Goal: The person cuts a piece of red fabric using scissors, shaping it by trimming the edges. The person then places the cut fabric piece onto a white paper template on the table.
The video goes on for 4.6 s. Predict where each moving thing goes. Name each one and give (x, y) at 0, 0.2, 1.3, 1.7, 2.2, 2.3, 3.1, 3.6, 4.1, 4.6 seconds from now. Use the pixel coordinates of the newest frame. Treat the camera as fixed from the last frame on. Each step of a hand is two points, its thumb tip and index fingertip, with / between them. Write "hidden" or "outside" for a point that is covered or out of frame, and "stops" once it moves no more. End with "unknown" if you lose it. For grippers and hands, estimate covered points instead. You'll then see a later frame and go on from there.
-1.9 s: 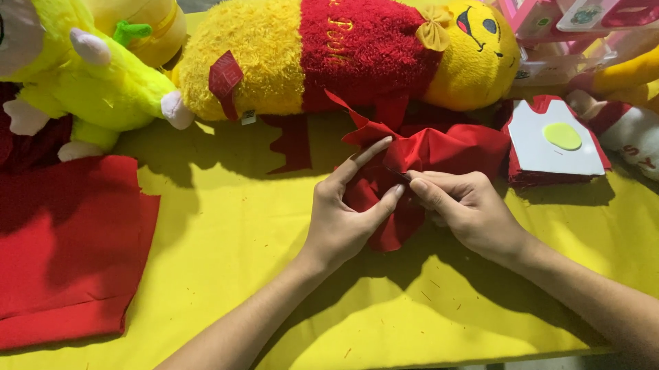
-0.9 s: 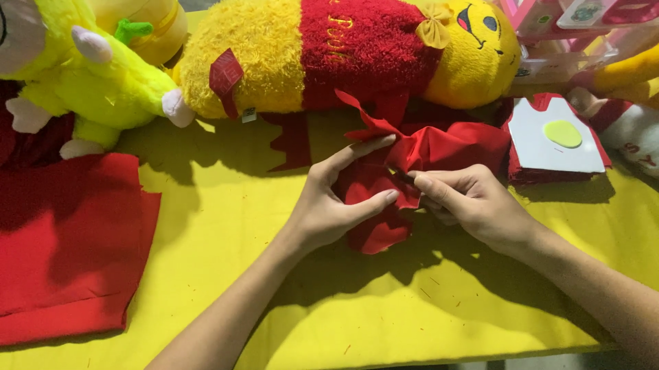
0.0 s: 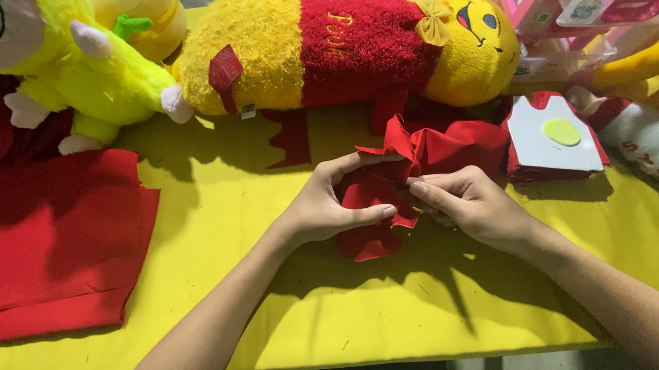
small thread snip scissors: (405, 186) (404, 186) (404, 187) (407, 181) (404, 178) (404, 178) (436, 184) (431, 180) (415, 174) (411, 182)
left hand: (394, 213)/(400, 154) (394, 213)/(400, 153) (396, 216)/(403, 154) (398, 200)/(401, 143) (381, 179)/(392, 142) (377, 175)/(390, 140) (385, 182)/(379, 122) (376, 179)/(388, 166) (381, 185)/(381, 150) (384, 201)/(388, 161)
right hand: (415, 186)/(418, 221) (415, 187)/(417, 222) (415, 192)/(416, 219) (419, 186)/(402, 203) (421, 185)/(395, 173) (422, 185)/(396, 171) (412, 193)/(405, 185) (421, 192)/(412, 186) (420, 181)/(402, 183) (426, 185)/(404, 193)

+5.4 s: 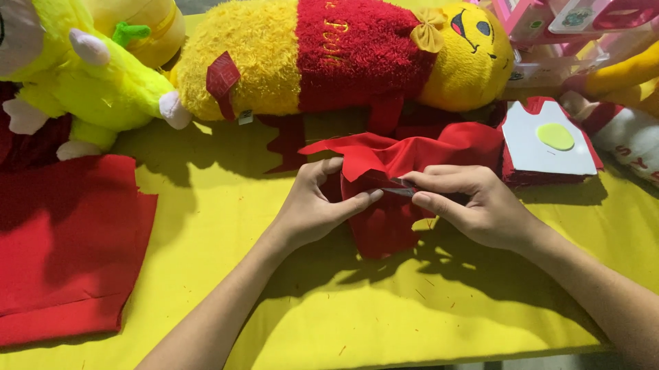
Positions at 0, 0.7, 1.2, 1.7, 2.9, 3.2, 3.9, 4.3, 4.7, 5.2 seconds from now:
left hand: (377, 197)/(376, 174) (376, 196)/(372, 166) (377, 199)/(370, 172) (380, 195)/(373, 169) (376, 191)/(371, 165) (379, 193)/(374, 166) (379, 197)/(374, 170) (384, 195)/(376, 170) (382, 190)/(374, 166) (376, 186)/(373, 161)

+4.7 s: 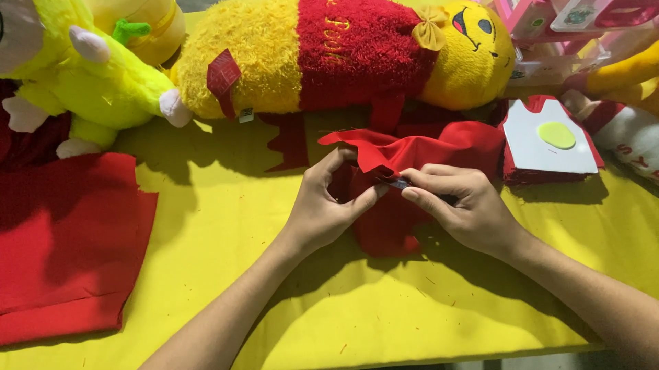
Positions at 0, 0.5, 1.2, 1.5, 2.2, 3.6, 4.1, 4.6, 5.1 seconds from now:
left hand: (383, 189)/(376, 164) (378, 185)/(374, 160) (383, 189)/(375, 160) (384, 189)/(376, 160) (392, 187)/(377, 159) (395, 191)/(379, 161) (397, 192)/(381, 162) (394, 193)/(375, 162) (395, 187)/(376, 158)

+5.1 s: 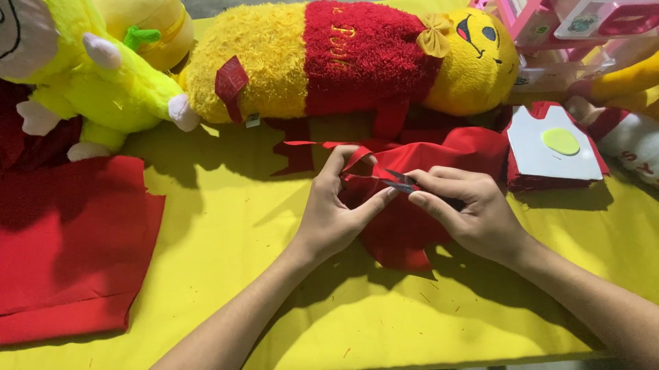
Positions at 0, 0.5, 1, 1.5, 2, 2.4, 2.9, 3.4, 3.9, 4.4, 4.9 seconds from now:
red fabric piece with jagged cut edges: (406, 166) (409, 166) (409, 166) (409, 165) (410, 165) (408, 164) (405, 179) (411, 188) (391, 176) (398, 173) (397, 173)
small thread snip scissors: (403, 184) (404, 184) (402, 184) (402, 183) (402, 181) (400, 181) (412, 172) (425, 184) (424, 185) (419, 162) (427, 177)
left hand: (400, 192)/(382, 163) (388, 185)/(389, 172) (387, 184)/(388, 170) (387, 184)/(389, 172) (392, 185)/(395, 174) (394, 184)/(398, 175) (392, 190)/(392, 181) (403, 202)/(400, 169) (358, 154)/(336, 133) (336, 152)/(324, 146) (384, 183)/(384, 156)
right hand: (413, 196)/(401, 175) (413, 195)/(402, 177) (412, 194)/(400, 179) (413, 193)/(399, 178) (413, 193)/(399, 178) (412, 192)/(399, 179) (418, 182)/(406, 166) (408, 196)/(405, 171) (403, 193)/(394, 173) (420, 175)/(411, 179) (401, 193)/(405, 187)

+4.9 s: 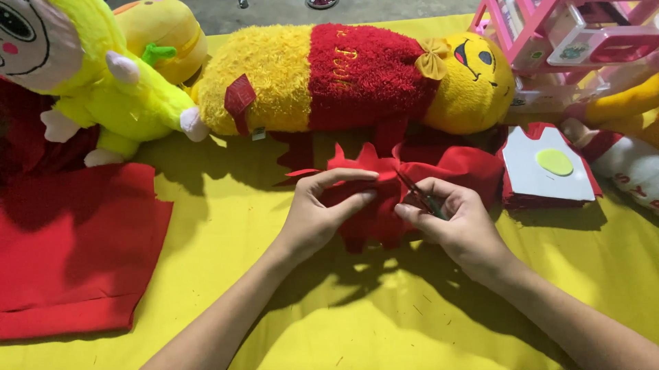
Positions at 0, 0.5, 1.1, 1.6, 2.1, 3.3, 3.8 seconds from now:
small thread snip scissors: (420, 193) (408, 188) (403, 198) (411, 181) stops
left hand: (378, 197)/(379, 172) (368, 187)/(363, 163) (375, 207)/(376, 179) (377, 189)/(369, 161) (387, 189)/(375, 162) stops
right hand: (394, 207)/(398, 202) (419, 191)/(405, 190) (427, 203)/(404, 192) (427, 197)/(411, 179) (417, 192)/(404, 176) (416, 196)/(407, 180) (409, 190)/(400, 174)

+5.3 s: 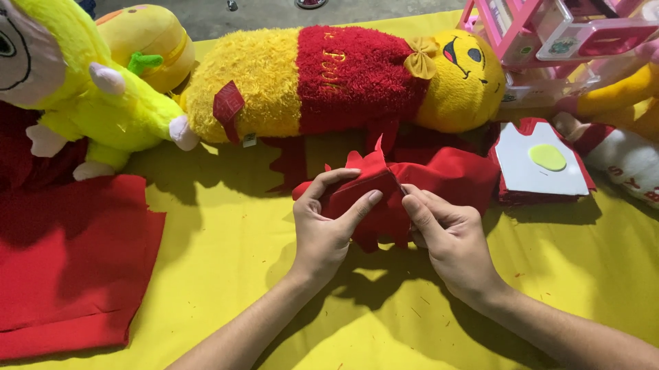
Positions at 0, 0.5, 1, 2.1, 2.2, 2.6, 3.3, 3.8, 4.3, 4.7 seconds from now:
red fabric piece with jagged cut edges: (391, 188) (390, 188) (391, 187) (385, 208) (385, 208) (385, 209) (381, 212) stops
small thread snip scissors: (402, 188) (403, 190) (407, 183) (400, 207) (400, 206) (398, 207) stops
left hand: (386, 196)/(360, 172) (383, 196)/(360, 173) (378, 190)/(355, 163) (369, 224)/(370, 183) stops
right hand: (407, 200)/(396, 181) (404, 200)/(392, 183) (410, 200)/(393, 193) (416, 214)/(390, 207) (417, 212)/(391, 206) (416, 216)/(391, 205) (420, 219)/(394, 208) (421, 221)/(395, 208) (421, 220)/(396, 208) (415, 218)/(390, 205)

